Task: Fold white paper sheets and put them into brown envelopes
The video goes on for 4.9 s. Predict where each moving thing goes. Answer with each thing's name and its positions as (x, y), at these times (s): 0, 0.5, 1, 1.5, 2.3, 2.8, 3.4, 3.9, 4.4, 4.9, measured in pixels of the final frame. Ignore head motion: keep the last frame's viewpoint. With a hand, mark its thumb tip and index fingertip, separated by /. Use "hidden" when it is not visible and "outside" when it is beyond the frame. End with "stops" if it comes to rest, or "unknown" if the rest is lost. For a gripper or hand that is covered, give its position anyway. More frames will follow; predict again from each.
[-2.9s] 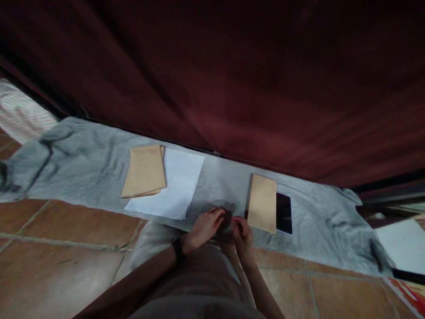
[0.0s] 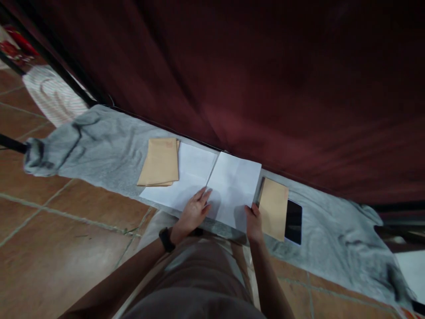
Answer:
left hand: (209, 205)/(212, 192) (212, 214)/(215, 203) (226, 201)/(229, 191) (228, 196)/(230, 184) (233, 218)/(238, 204) (233, 217)/(239, 205) (231, 218)/(238, 207) (225, 222)/(230, 208) (220, 199)/(220, 183) (211, 218)/(221, 209)
right hand: (247, 205)/(245, 205) (242, 206)/(249, 193) (228, 201)/(229, 190) (229, 200)/(228, 190) (228, 178)/(227, 170) (233, 168)/(234, 160) (239, 178)/(242, 170) (231, 204)/(233, 192) (231, 218)/(232, 204) (228, 227)/(230, 211)

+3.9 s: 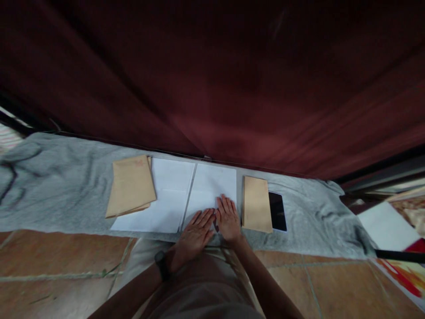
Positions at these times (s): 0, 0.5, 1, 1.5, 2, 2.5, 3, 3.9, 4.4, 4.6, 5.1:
white paper sheet: (212, 197) (214, 196) (213, 197) (210, 203) (212, 212) (212, 215) (211, 216) (214, 198) stops
left hand: (213, 231)/(216, 215) (205, 208)/(203, 193) (199, 231)/(208, 219) (194, 236)/(205, 231) (174, 236)/(189, 221) (176, 236)/(193, 225) (186, 232)/(194, 223) (191, 206)/(190, 194) (191, 205)/(191, 193) (191, 205)/(192, 194) (213, 203)/(215, 193)
right hand: (217, 211)/(217, 198) (219, 225)/(218, 211) (218, 235)/(217, 219) (233, 237)/(222, 224) (233, 244)/(226, 238) (238, 238)/(231, 229) (237, 239)/(229, 229) (235, 216)/(238, 201) (218, 212)/(215, 200) (214, 207)/(214, 195) (216, 207)/(215, 195)

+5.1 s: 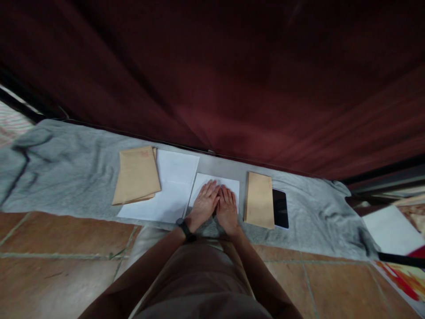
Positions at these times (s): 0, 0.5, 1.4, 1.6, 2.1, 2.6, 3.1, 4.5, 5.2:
left hand: (216, 197)/(218, 187) (214, 200)/(219, 189) (214, 190)/(212, 178) (211, 188)/(207, 176) (220, 196)/(221, 184) (215, 194)/(218, 182) (213, 189)/(211, 177) (214, 193)/(213, 181) (216, 194)/(219, 183)
right hand: (219, 201)/(219, 189) (213, 187)/(211, 179) (222, 192)/(227, 182) (224, 194)/(231, 184) (226, 196)/(229, 186) (218, 193)/(220, 183) (224, 195)/(231, 184) (229, 187)/(237, 179) (220, 200)/(222, 188)

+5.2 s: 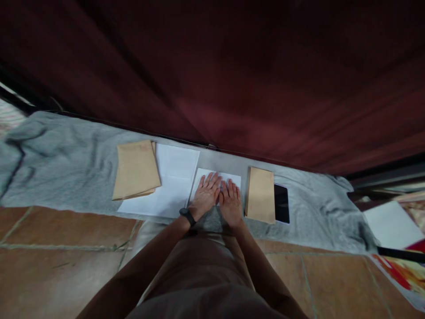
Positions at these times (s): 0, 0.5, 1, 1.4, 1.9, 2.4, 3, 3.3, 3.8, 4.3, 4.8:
left hand: (217, 189)/(219, 178) (214, 183)/(212, 171) (217, 191)/(218, 179) (202, 187)/(200, 175) (213, 193)/(212, 180) (211, 191)/(207, 178) (219, 187)/(215, 175) (216, 184)/(212, 171) stops
right hand: (221, 195)/(223, 183) (221, 194)/(223, 183) (221, 194)/(223, 183) (222, 194)/(223, 182) (221, 195)/(223, 183) (222, 196)/(230, 184) (222, 201)/(231, 189) (222, 199)/(229, 187) (222, 188)/(229, 178) (225, 192)/(233, 181) (224, 191)/(233, 180)

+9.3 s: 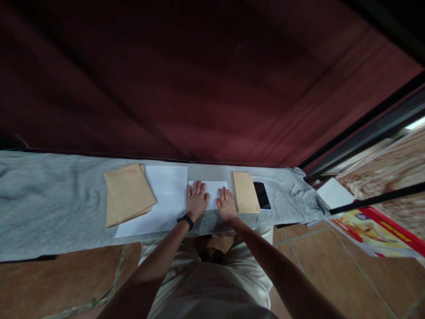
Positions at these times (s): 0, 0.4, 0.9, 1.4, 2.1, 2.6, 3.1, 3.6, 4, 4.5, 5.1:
white paper sheet: (208, 196) (208, 195) (209, 195) (208, 195) (209, 196) (208, 195) (209, 194) (208, 195) (208, 195) (210, 191) (216, 183)
left hand: (207, 195)/(204, 185) (207, 195)/(204, 185) (202, 196)/(204, 186) (206, 193)/(202, 183) (205, 196)/(199, 187) (204, 192)/(199, 183) (206, 201)/(203, 191) (196, 213)/(205, 204) (193, 213)/(202, 205) (198, 201)/(207, 193) (209, 196)/(207, 190)
right hand: (219, 200)/(220, 190) (219, 201)/(219, 192) (203, 197)/(204, 185) (218, 194)/(222, 184) (216, 194)/(222, 183) (216, 195)/(221, 184) (214, 200)/(217, 188) (210, 214)/(207, 201) (204, 215)/(204, 202) (211, 199)/(205, 193) (227, 189)/(225, 187)

